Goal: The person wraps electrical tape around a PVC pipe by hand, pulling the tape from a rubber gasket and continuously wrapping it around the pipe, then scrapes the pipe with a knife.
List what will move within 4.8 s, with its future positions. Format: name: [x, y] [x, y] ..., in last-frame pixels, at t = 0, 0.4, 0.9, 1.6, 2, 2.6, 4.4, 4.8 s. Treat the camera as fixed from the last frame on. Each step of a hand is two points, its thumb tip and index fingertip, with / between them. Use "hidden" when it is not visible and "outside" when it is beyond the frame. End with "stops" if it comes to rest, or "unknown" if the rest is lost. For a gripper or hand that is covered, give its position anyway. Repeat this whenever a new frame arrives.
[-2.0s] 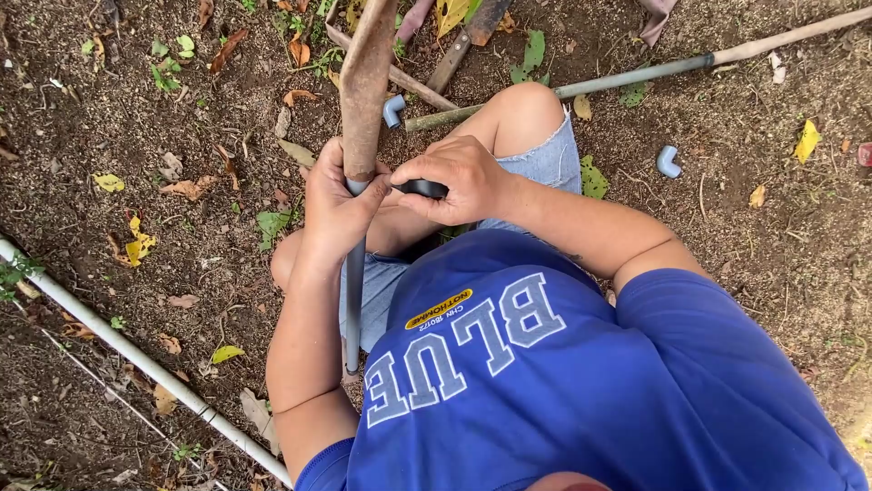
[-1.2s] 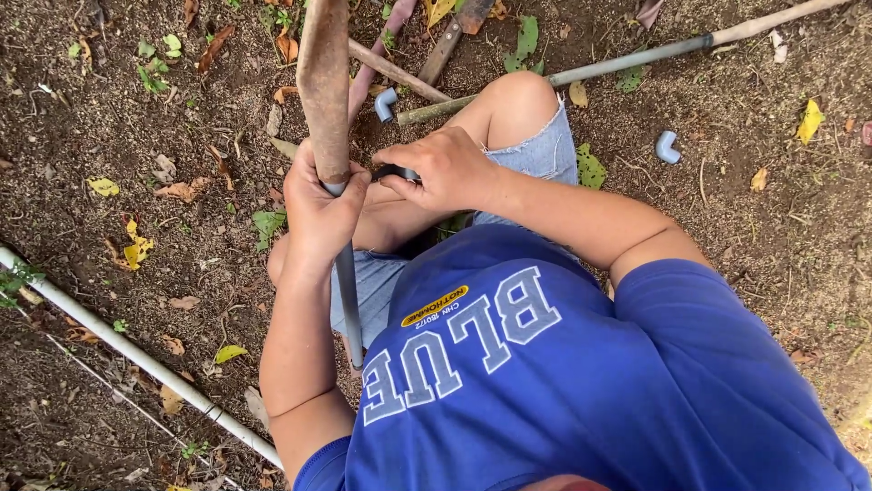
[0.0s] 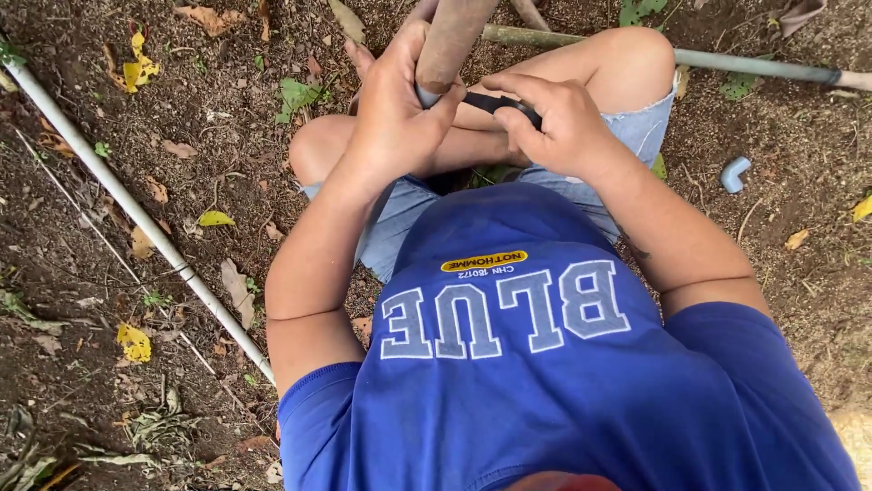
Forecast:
black electrical tape roll: [519, 113] [511, 102] [530, 110] [607, 110] [576, 102] [489, 98] hidden [662, 93]
gray PVC pipe with tan hose attached: [429, 93] [433, 94] [418, 90] [424, 71] [438, 69] [438, 78] [451, 62] [443, 53]
left hand: [453, 89]/[456, 46] [452, 84]/[453, 60] [447, 84]/[449, 19] [460, 77]/[446, 55] [464, 81]/[451, 55] [454, 92]/[445, 54] [460, 43]/[471, 64] [446, 37]/[461, 43]
right hand: [505, 117]/[487, 88] [496, 114]/[487, 91] [513, 116]/[500, 109] [577, 118]/[577, 107] [531, 112]/[528, 104] [453, 99]/[452, 102] outside [632, 107]/[650, 110]

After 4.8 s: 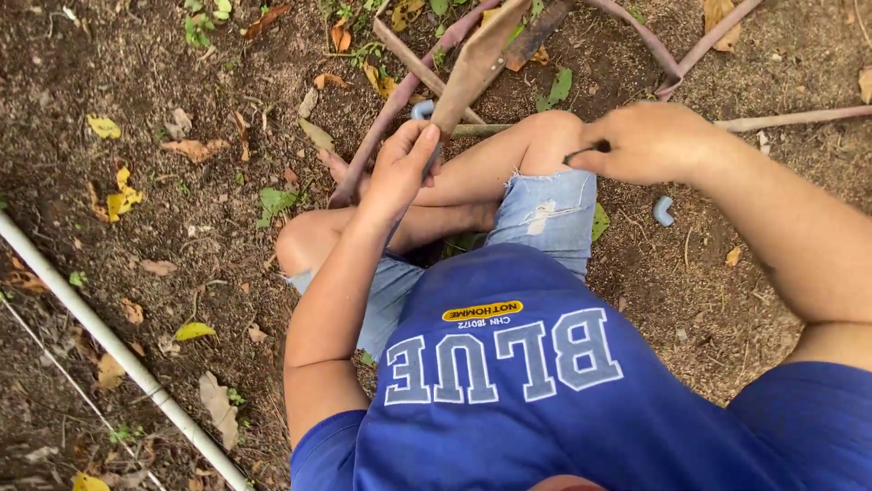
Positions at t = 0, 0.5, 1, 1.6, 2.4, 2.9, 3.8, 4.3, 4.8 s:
black electrical tape roll: [597, 147] [466, 92] [495, 128] [503, 139] [506, 157] [504, 165] [502, 167] stops
gray PVC pipe with tan hose attached: [431, 143] [448, 132] [456, 138] [454, 145] [459, 154] [459, 159] stops
left hand: [432, 131]/[442, 136] [452, 126]/[462, 129] [442, 131]/[461, 124] [449, 141]/[450, 127] [455, 142]/[454, 135] [449, 144]/[452, 132] [438, 138]/[459, 140] [451, 144]/[448, 144] [454, 141]/[452, 140]
right hand: [579, 159]/[592, 161] [446, 114]/[449, 101] [476, 142]/[478, 133] [476, 153]/[482, 141] [483, 165]/[482, 157] [483, 175]/[482, 163] [477, 176]/[476, 164] stops

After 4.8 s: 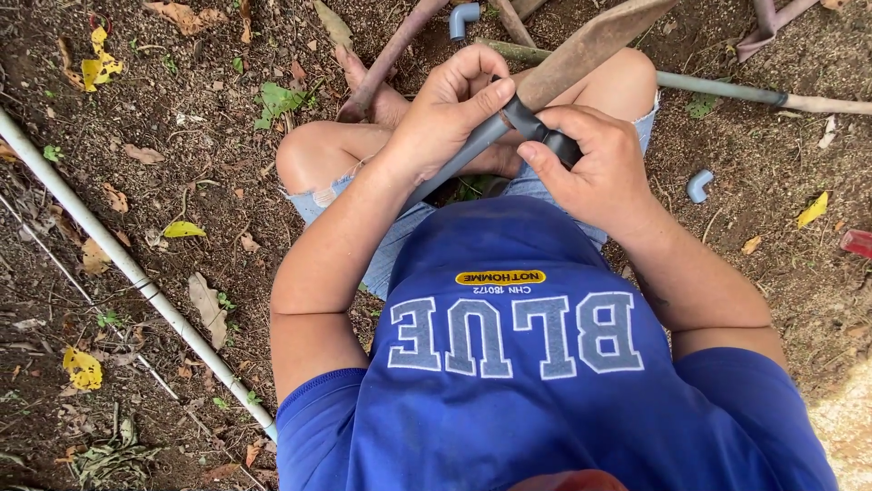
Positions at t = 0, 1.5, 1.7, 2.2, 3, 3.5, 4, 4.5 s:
black electrical tape roll: [560, 147] [559, 152] [557, 148] [544, 153] [545, 157] [553, 153] [554, 143] [563, 131]
gray PVC pipe with tan hose attached: [505, 117] [480, 119] [478, 118] [470, 134] [485, 137] [497, 131] [503, 126] [512, 131]
left hand: [511, 90]/[508, 88] [481, 79]/[488, 111] [477, 77]/[486, 111] [481, 95]/[492, 114] [492, 96]/[492, 101] [501, 91]/[506, 93] [503, 88]/[508, 90] [528, 151]/[527, 106]
right hand: [528, 150]/[534, 126] [536, 142]/[554, 159] [530, 149]/[550, 165] [520, 161]/[543, 172] [520, 164]/[542, 172] [526, 161]/[552, 171] [532, 157]/[559, 164] [538, 144]/[561, 143]

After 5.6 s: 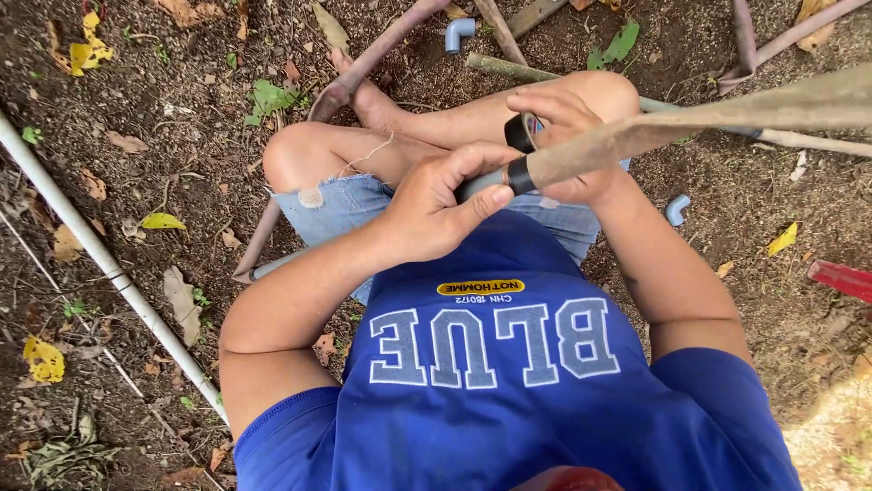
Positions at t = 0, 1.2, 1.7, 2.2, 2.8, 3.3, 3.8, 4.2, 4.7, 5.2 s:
black electrical tape roll: [523, 132] [478, 85] [462, 118] [464, 140] [525, 119] [486, 97] [468, 86] [472, 80] [476, 57] [467, 69]
gray PVC pipe with tan hose attached: [507, 177] [522, 207] [526, 200] [524, 191] [568, 166] [575, 158] [563, 153] [562, 158] [562, 149] [531, 137]
left hand: [505, 196]/[517, 167] [525, 229]/[519, 195] [526, 224]/[523, 215] [523, 213]/[529, 182] [565, 190]/[576, 137] [575, 184]/[582, 125] [561, 123]/[564, 156] [557, 140]/[567, 164] [573, 169]/[558, 157] [551, 138]/[533, 146]
right hand: [533, 188]/[523, 156] [515, 124]/[489, 86] [482, 140]/[476, 103] [519, 122]/[472, 55] [514, 102]/[559, 85] [494, 122]/[507, 114] [476, 114]/[482, 101] [473, 110]/[482, 99] [477, 86]/[480, 78] [472, 102]/[473, 93]

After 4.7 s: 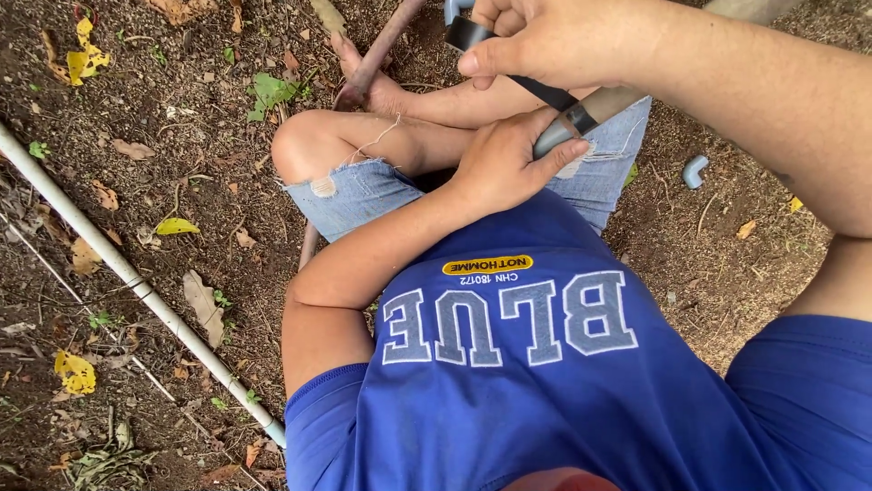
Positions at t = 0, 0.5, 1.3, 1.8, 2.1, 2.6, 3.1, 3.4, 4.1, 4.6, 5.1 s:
black electrical tape roll: [471, 35] [464, 49] [564, 168] [594, 146] [592, 150] [578, 147] [552, 123] [523, 91] [519, 91] [513, 90] [497, 120]
gray PVC pipe with tan hose attached: [565, 125] [533, 115] [498, 75] [499, 88] [503, 94] [498, 92] [496, 114] [513, 141] [536, 180] [545, 182] [548, 186]
left hand: [579, 145]/[561, 134] [554, 114]/[535, 124] [505, 97]/[502, 59] [506, 110]/[508, 70] [518, 117]/[514, 83] [500, 96]/[510, 85] [487, 117]/[500, 114] [506, 145]/[512, 151] [537, 195]/[517, 170] [549, 202]/[513, 196] [548, 208]/[506, 201]
right hand: [474, 66]/[477, 57] [471, 84]/[471, 74] [551, 213]/[586, 196] [579, 184]/[614, 167] [574, 186]/[611, 171] [560, 186]/[595, 170] [549, 154]/[548, 140] [538, 131]/[531, 101] [552, 96]/[520, 97] [553, 81]/[516, 96] [534, 121]/[504, 121]

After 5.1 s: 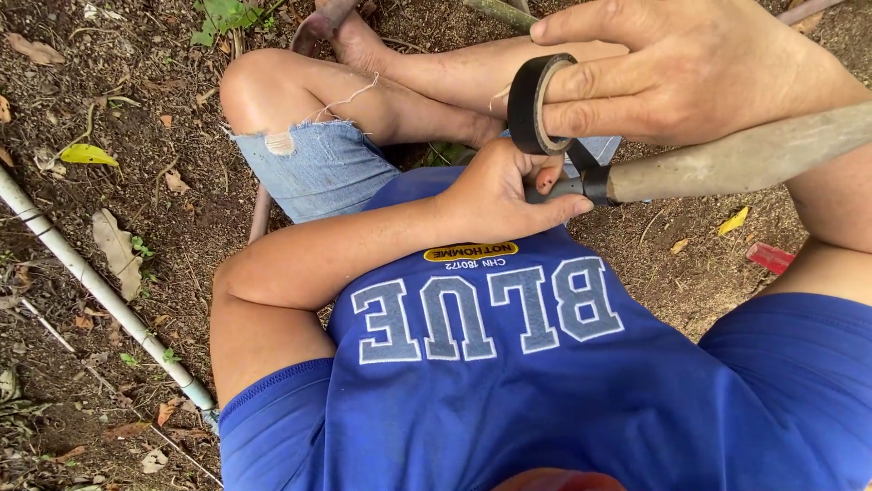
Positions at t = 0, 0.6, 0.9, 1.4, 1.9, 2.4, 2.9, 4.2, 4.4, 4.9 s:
black electrical tape roll: [541, 105] [576, 95] [578, 88] [608, 59] [584, 45] [572, 61] [613, 132] [633, 184] [635, 178] [641, 168]
gray PVC pipe with tan hose attached: [582, 185] [584, 181] [584, 171] [610, 147] [598, 125] [578, 123] [583, 97] [585, 89] [598, 83] [610, 103]
left hand: [576, 208]/[535, 195] [573, 203]/[605, 147] [574, 191]/[589, 158] [597, 170]/[597, 150] [590, 150]/[596, 119] [590, 138]/[584, 127] [582, 119]/[601, 73] [574, 105]/[587, 88] [605, 93]/[592, 96] [644, 128]/[637, 94]
right hand: [581, 113]/[549, 107] [643, 78]/[624, 59] [678, 216]/[635, 183] [615, 130]/[624, 91] [595, 91]/[585, 86] [583, 107]/[587, 87] [606, 191]/[613, 170] [600, 214]/[622, 201] [609, 197]/[616, 193] [625, 189]/[619, 181]

